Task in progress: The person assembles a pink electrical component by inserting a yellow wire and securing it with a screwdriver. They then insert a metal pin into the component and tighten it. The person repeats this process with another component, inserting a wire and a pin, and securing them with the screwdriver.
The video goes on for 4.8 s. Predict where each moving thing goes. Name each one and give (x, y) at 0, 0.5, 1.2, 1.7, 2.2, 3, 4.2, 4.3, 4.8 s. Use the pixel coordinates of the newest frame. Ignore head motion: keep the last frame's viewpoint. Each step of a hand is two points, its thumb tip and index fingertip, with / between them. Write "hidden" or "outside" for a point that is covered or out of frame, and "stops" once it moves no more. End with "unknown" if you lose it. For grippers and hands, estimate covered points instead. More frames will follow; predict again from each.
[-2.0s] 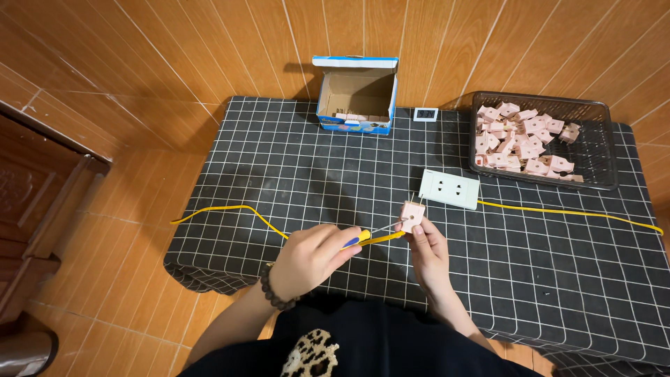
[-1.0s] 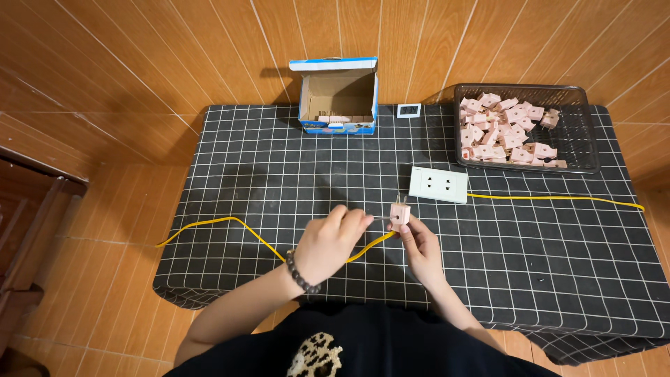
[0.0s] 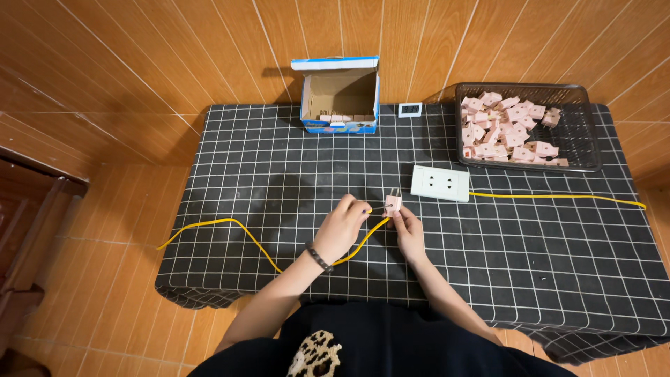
left hand: (366, 214)/(368, 210) (373, 214)/(388, 202) (381, 197)/(368, 202) (377, 201)/(374, 197) (374, 199)/(370, 190) (372, 202)/(371, 189) (368, 210)/(377, 191) (370, 205)/(366, 189) (358, 204)/(357, 204)

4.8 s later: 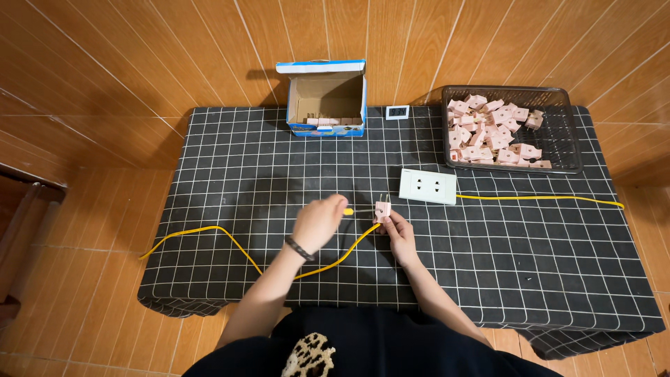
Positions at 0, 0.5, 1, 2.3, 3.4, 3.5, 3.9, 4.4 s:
yellow and blue screwdriver: (348, 212) (336, 213) (325, 214) stops
pink plug base half: (383, 210) (384, 208) (381, 213) (364, 205) (355, 207) (355, 207) (355, 207) hidden
left hand: (347, 206)/(346, 206) (349, 216)/(350, 199) (378, 223)/(385, 204) (366, 204)/(368, 205) (379, 221)/(382, 220) (379, 222)/(381, 221) (384, 222)/(385, 219) (372, 214)/(372, 214)
right hand: (385, 216)/(376, 209) (386, 214)/(378, 205) (381, 215)/(374, 206) (386, 215)/(389, 205) (390, 214)/(390, 205) (390, 212)/(389, 204) (392, 212)/(389, 210) (395, 205)/(396, 205)

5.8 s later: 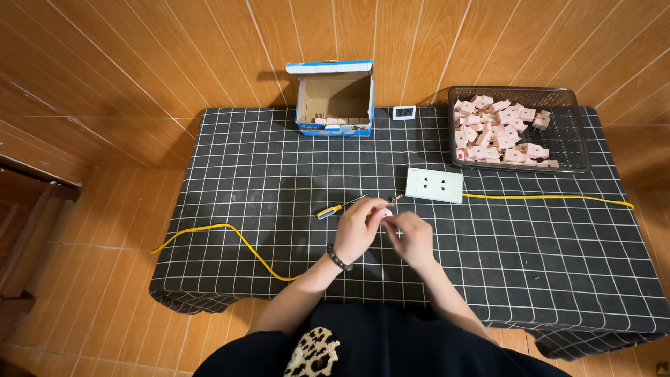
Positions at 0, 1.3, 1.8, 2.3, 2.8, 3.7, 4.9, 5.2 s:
pink plug base half: hidden (365, 212) (376, 202) (387, 209) (391, 207) (401, 211) (422, 226) (446, 226)
left hand: (383, 210)/(387, 204) (365, 222)/(370, 206) (377, 217)/(373, 188) (381, 222)/(383, 197) (384, 219)/(387, 194) (379, 200)/(383, 196) (384, 206)/(392, 202) (394, 204)/(397, 201)
right hand: (382, 222)/(383, 221) (392, 212)/(391, 201) (394, 207)/(384, 198) (390, 212)/(388, 201) (391, 213)/(388, 202) (395, 214)/(393, 209) (424, 221)/(417, 223) (450, 217)/(441, 219)

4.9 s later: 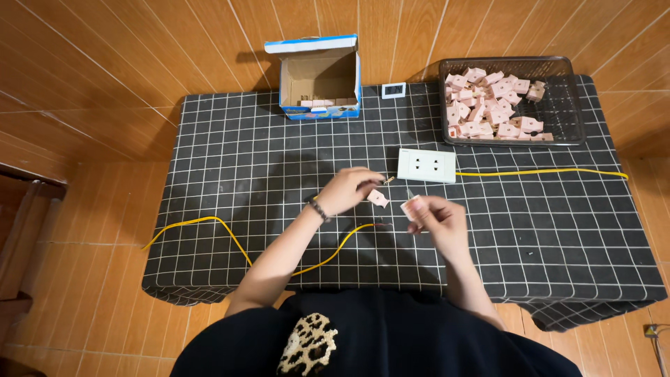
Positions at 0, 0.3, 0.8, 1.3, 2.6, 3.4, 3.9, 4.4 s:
yellow and blue screwdriver: (317, 197) (317, 197) (317, 197) (317, 197) (317, 197) (317, 197) (330, 181) (354, 212)
pink plug base half: (412, 207) (437, 205) (431, 205) (416, 206) (395, 198) (401, 195) (405, 193) (399, 196)
brass plug pin: hidden hidden hidden (415, 191) (394, 187) (397, 183) (403, 182) (397, 184)
left hand: (374, 188)/(382, 183) (386, 185)/(388, 182) (375, 174)/(374, 173) (372, 169)/(373, 171) (378, 192)/(382, 194) (349, 180)/(354, 166) (323, 184)/(329, 181) (355, 221)/(358, 210)
right hand: (414, 202)/(408, 204) (441, 196)/(432, 199) (434, 196)/(425, 199) (415, 199)/(407, 201) (391, 214)/(383, 194) (394, 201)/(392, 193) (398, 199)/(396, 190) (394, 203)/(393, 190)

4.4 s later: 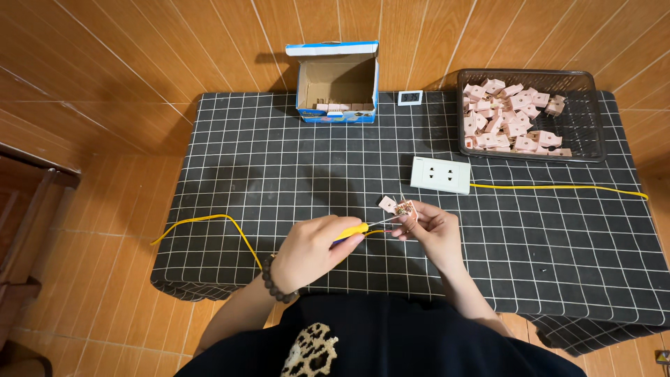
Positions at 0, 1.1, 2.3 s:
yellow and blue screwdriver: (358, 229) (377, 211) (351, 207)
left hand: (358, 235)/(362, 224) (370, 218)/(382, 215) (353, 212)/(353, 204)
right hand: (399, 217)/(399, 203) (389, 213)/(393, 200) (388, 213)/(386, 207)

